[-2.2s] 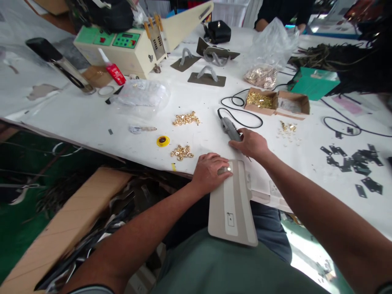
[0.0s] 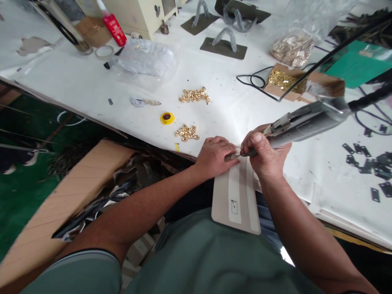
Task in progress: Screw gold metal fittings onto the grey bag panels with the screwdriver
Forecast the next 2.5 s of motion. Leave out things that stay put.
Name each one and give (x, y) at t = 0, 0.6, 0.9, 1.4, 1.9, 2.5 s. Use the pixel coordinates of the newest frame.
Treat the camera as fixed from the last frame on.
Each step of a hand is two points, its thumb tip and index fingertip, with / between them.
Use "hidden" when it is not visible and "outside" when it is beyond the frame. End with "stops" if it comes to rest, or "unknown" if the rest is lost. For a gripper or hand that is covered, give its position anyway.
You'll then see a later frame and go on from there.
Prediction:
grey electric screwdriver: (297, 126) (292, 127) (296, 128) (290, 129) (288, 128) (282, 129)
right hand: (253, 133)/(254, 144) (249, 134)/(253, 147) (252, 134)/(254, 148) (246, 136)/(251, 149) stops

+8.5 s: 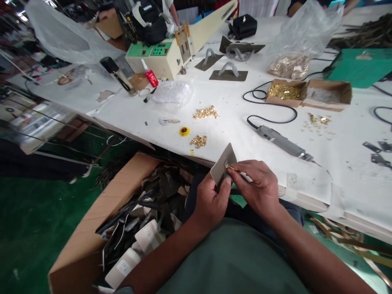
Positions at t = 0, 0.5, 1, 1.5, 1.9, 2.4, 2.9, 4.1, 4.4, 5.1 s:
grey bag panel with wrapped handle: (224, 167) (226, 173) (245, 198) (246, 186) (258, 171) (255, 176) (246, 174) stops
left hand: (228, 180)/(230, 173) (244, 194)/(237, 175) (240, 163)/(225, 143) (248, 161)/(243, 146) (249, 152)/(246, 142) (247, 157)/(249, 146) (251, 156)/(254, 152) stops
right hand: (232, 171)/(229, 170) (228, 186)/(228, 167) (253, 167)/(245, 165) (254, 161)/(251, 163) (252, 152)/(254, 154) (253, 157)/(256, 158) (252, 156)/(255, 154) (364, 160)/(363, 161) (342, 144)/(339, 149) (313, 137)/(313, 139)

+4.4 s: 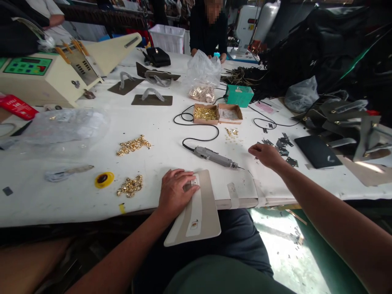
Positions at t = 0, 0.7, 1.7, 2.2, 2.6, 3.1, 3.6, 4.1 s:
grey bag panel with wrapped handle: (195, 209) (197, 209) (196, 209) (196, 207) (203, 209) (204, 213) (205, 215) (205, 216)
right hand: (250, 151)/(250, 153) (235, 149)/(235, 150) (232, 147)/(233, 150) (229, 147)/(228, 152) (197, 183)/(198, 185) stops

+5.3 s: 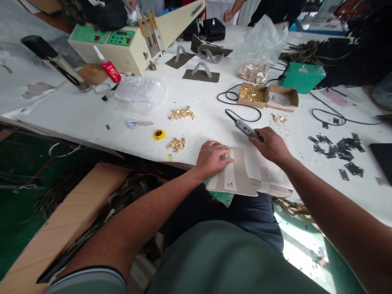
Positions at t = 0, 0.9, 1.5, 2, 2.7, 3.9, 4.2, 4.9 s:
grey bag panel with wrapped handle: (233, 172) (232, 178) (232, 179) (232, 181) (229, 171) (239, 154) (232, 152) (228, 157)
grey electric screwdriver: (250, 131) (260, 124) (257, 127) (247, 123) (237, 119) (251, 139) (256, 145) (256, 145)
left hand: (232, 160)/(231, 153) (232, 160)/(230, 154) (232, 160)/(231, 154) (232, 160)/(230, 154) (229, 163)/(230, 157) (232, 160)/(232, 157) (230, 157)/(226, 165) (225, 157)/(214, 172)
right hand: (251, 138)/(252, 135) (234, 128)/(240, 137) (229, 133)/(235, 142) unknown

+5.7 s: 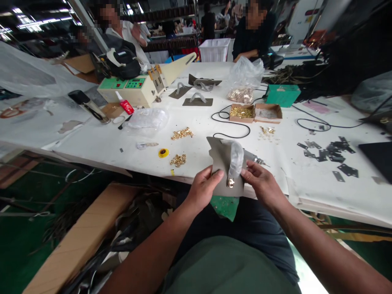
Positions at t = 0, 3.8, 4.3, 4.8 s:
grey bag panel with wrapped handle: (198, 101) (198, 101) (192, 109) (197, 134)
right hand: (241, 170)/(240, 165) (187, 110)/(190, 105) (192, 106)/(194, 105) (189, 122)/(192, 133)

